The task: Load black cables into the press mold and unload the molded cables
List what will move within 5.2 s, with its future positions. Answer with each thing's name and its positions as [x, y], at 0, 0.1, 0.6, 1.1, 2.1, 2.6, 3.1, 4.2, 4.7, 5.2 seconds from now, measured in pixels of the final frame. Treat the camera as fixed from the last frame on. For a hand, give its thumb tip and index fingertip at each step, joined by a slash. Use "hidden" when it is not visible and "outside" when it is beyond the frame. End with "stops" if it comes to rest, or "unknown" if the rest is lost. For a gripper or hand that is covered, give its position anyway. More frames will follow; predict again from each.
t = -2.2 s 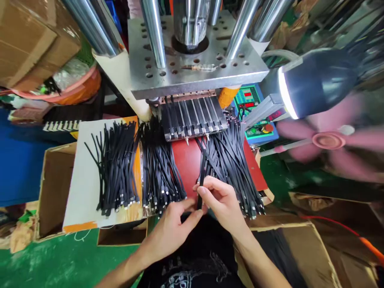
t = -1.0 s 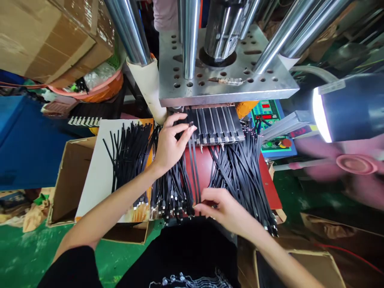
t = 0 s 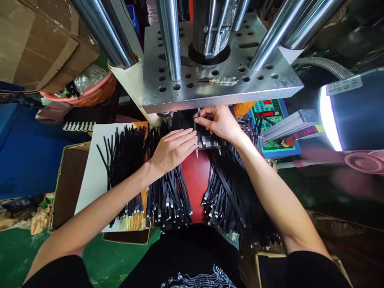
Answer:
pair of flat black cables: hidden hidden hidden hidden hidden hidden hidden [230, 254] [227, 249] [208, 229]
left hand: [195, 146]/[198, 140] [196, 144]/[198, 140] [195, 145]/[197, 141] [199, 158]/[202, 139] [204, 159]/[202, 138] [201, 137]/[197, 119] [192, 111]/[194, 109] [227, 240]/[230, 251] [228, 275]/outside [215, 214]/[224, 221]
right hand: [189, 120]/[198, 124] [190, 119]/[198, 124] [192, 119]/[197, 123] [193, 120]/[196, 123] [211, 134]/[198, 129] [212, 126]/[197, 120] [202, 102]/[196, 99] [236, 259]/[229, 272] [231, 257]/[218, 251] [213, 226]/[203, 228]

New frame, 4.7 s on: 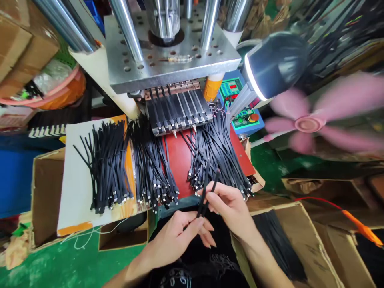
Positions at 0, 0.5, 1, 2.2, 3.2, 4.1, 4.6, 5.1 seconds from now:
pair of flat black cables: [205, 200] [185, 183] [178, 168] [183, 109] [184, 113] [184, 107] stops
pair of flat black cables: hidden hidden hidden hidden hidden [181, 234] [199, 210] [206, 200]
left hand: [207, 217]/[213, 237] [188, 170]/[196, 173] [185, 149]/[186, 158] [184, 131]/[188, 121] [181, 94]/[179, 97] [169, 219]/[180, 216] [199, 205]/[206, 210] [210, 211]/[216, 233]
right hand: [206, 201]/[199, 205] [191, 184]/[183, 188] [175, 174]/[183, 184] [180, 104]/[185, 110] [185, 79]/[180, 83] [190, 253]/[203, 258] [214, 193]/[214, 197] [210, 216]/[203, 210]

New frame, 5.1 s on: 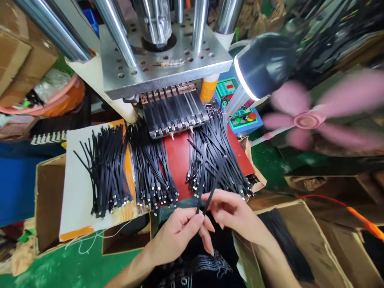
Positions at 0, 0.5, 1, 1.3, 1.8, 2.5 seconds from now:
pair of flat black cables: [204, 202] [195, 186] [192, 178] [183, 172] [196, 108] [198, 109]
left hand: [207, 213]/[214, 234] [196, 180]/[198, 180] [192, 178]/[195, 185] [181, 148]/[176, 164] [176, 98]/[178, 103] [195, 121]/[195, 120]
right hand: [207, 217]/[201, 212] [189, 194]/[190, 207] [187, 185]/[184, 190] [177, 189]/[189, 198] [190, 103]/[204, 112] [187, 100]/[189, 101]

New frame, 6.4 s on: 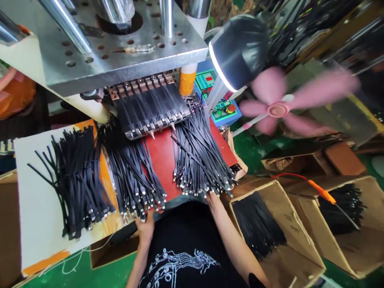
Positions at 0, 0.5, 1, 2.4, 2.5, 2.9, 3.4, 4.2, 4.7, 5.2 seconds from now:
single flat black cable: hidden hidden hidden [215, 195] [215, 189] [204, 145] [192, 120] [192, 132] stops
brown paper bag of black scraps: [238, 162] [238, 162] [238, 162] [238, 162] [238, 162] [238, 162] [238, 162] [238, 162] [233, 152] [226, 154]
left hand: [152, 205]/[155, 211] [152, 204]/[156, 211] [154, 201]/[155, 208] [220, 195]/[221, 199] [220, 192]/[220, 197] [204, 148]/[194, 149] [197, 137]/[185, 139] [198, 174]/[188, 160] [199, 172]/[193, 160] [198, 172]/[195, 161]

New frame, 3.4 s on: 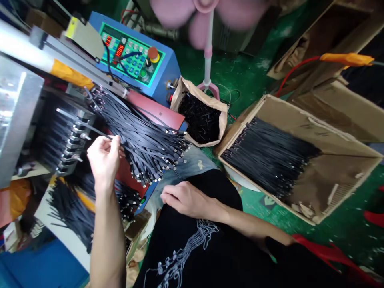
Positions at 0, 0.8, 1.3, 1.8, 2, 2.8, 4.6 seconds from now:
single flat black cable: [87, 126] [108, 133] stops
brown paper bag of black scraps: [199, 114] [199, 114] [196, 107] [199, 111] [200, 108] [196, 107] [195, 112]
left hand: [118, 134]/[117, 141] [137, 169]/[128, 160] [137, 166]/[132, 156] [135, 167]/[134, 157] [136, 167]/[134, 159] [138, 164]/[134, 158] [136, 170]/[133, 162]
right hand: [161, 195]/[168, 205] [225, 166]/[222, 164] [200, 131]/[198, 134] [198, 129]/[198, 132] [199, 121]/[200, 122] [204, 118]/[201, 116] [211, 123]/[207, 123]

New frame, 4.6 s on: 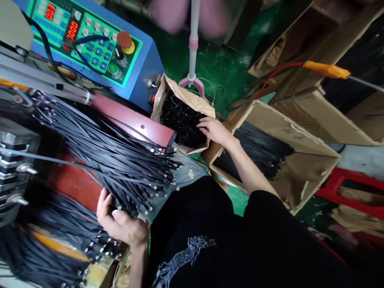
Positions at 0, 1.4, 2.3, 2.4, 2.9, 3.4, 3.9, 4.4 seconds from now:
brown paper bag of black scraps: [183, 117] hidden [116, 217] [116, 217] hidden hidden hidden hidden
bunch of molded black cables: hidden outside [86, 253] [91, 249] outside outside [30, 287] [30, 287]
left hand: [117, 209]/[111, 193] outside/[99, 276] outside outside outside outside outside/[83, 273] [76, 266]/[113, 240]
right hand: [201, 129]/[196, 127] outside unknown

